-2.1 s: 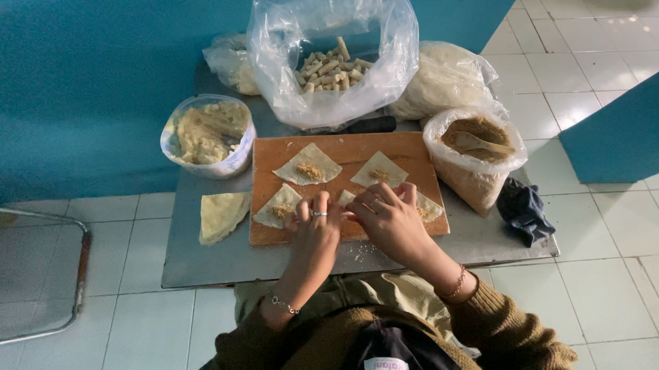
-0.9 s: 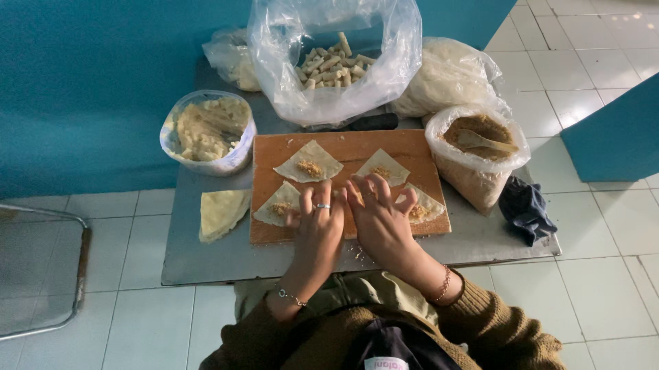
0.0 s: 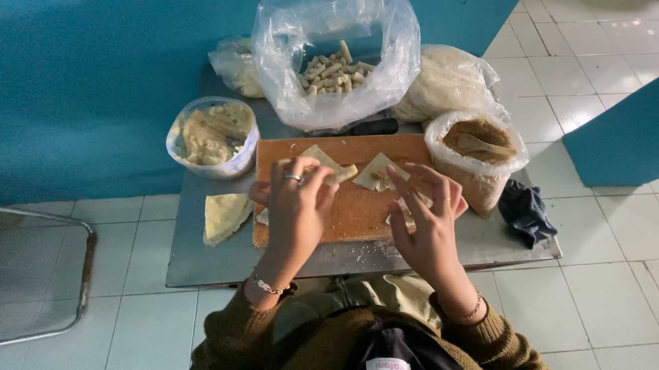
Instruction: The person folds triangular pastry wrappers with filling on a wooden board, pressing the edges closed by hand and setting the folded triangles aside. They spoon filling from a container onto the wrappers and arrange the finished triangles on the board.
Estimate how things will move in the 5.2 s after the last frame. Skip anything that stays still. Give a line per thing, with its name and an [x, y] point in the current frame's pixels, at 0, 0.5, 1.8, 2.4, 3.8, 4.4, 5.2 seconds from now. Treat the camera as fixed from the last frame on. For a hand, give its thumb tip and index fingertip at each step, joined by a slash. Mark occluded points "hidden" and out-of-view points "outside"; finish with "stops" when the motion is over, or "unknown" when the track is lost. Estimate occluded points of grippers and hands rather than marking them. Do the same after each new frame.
filled triangular pastry wrapper: [265, 216] [265, 216] [288, 206] [285, 205] [285, 200] stops
left hand: [335, 186]/[331, 176] [304, 109]/[265, 61] [289, 205]/[285, 193] [287, 215]/[290, 192] [289, 211]/[285, 205] [290, 217]/[284, 210] [287, 212]/[290, 203]
right hand: [395, 208]/[388, 173] [352, 218]/[347, 202] [304, 216]/[308, 185] [294, 217]/[293, 182] [299, 211]/[298, 205] [304, 219]/[294, 206] [300, 203]/[296, 204]

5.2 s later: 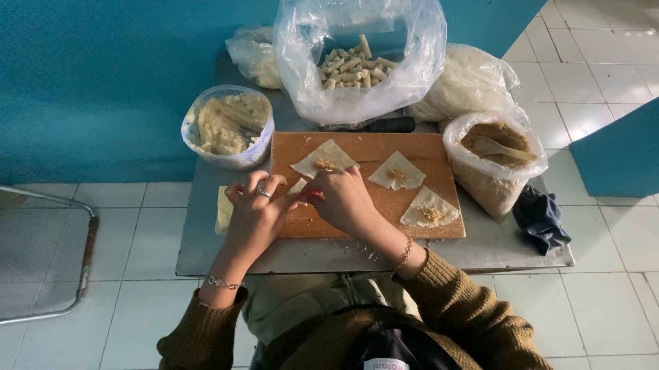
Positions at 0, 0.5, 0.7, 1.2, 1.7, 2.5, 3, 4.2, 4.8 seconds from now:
filled triangular pastry wrapper: [299, 191] [299, 190] [300, 188] [299, 183] [295, 178] [292, 177] hidden hidden hidden
left hand: [295, 206]/[299, 197] [293, 202]/[295, 191] [295, 203]/[296, 193] [299, 187]/[295, 181] [292, 185]/[296, 179] [275, 165]/[280, 158] [356, 197]/[347, 197] [411, 213]/[405, 207] [421, 222]/[429, 201]
right hand: [308, 198]/[305, 198] [309, 202]/[304, 194] [314, 201]/[304, 193] [313, 196]/[304, 184] [314, 195]/[304, 177] [301, 184]/[296, 168] [398, 161]/[402, 120] [443, 213]/[449, 206] [441, 211]/[448, 192]

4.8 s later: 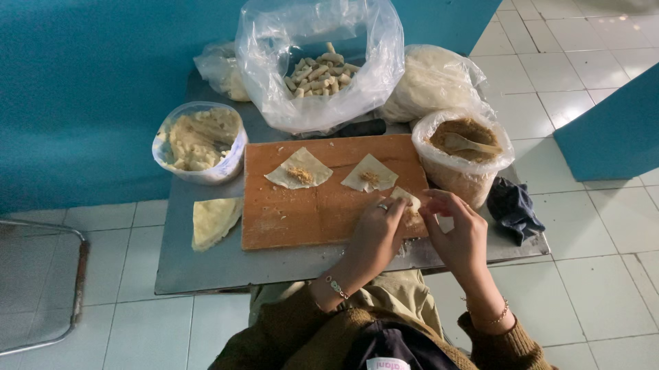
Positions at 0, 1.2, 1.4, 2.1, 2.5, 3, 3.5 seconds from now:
filled triangular pastry wrapper: [408, 206] [403, 203] [401, 202] [402, 201] [401, 200] stops
left hand: [403, 221]/[409, 200] [402, 217]/[399, 216] [404, 219]/[399, 215] [392, 227]/[393, 218] [392, 211]/[391, 205] [391, 216]/[394, 206] [387, 212]/[391, 201]
right hand: [422, 209]/[428, 190] [418, 218]/[418, 200] [417, 215]/[415, 194] [411, 211]/[416, 200] [412, 214]/[411, 201] [413, 212]/[406, 200] [408, 207]/[405, 196]

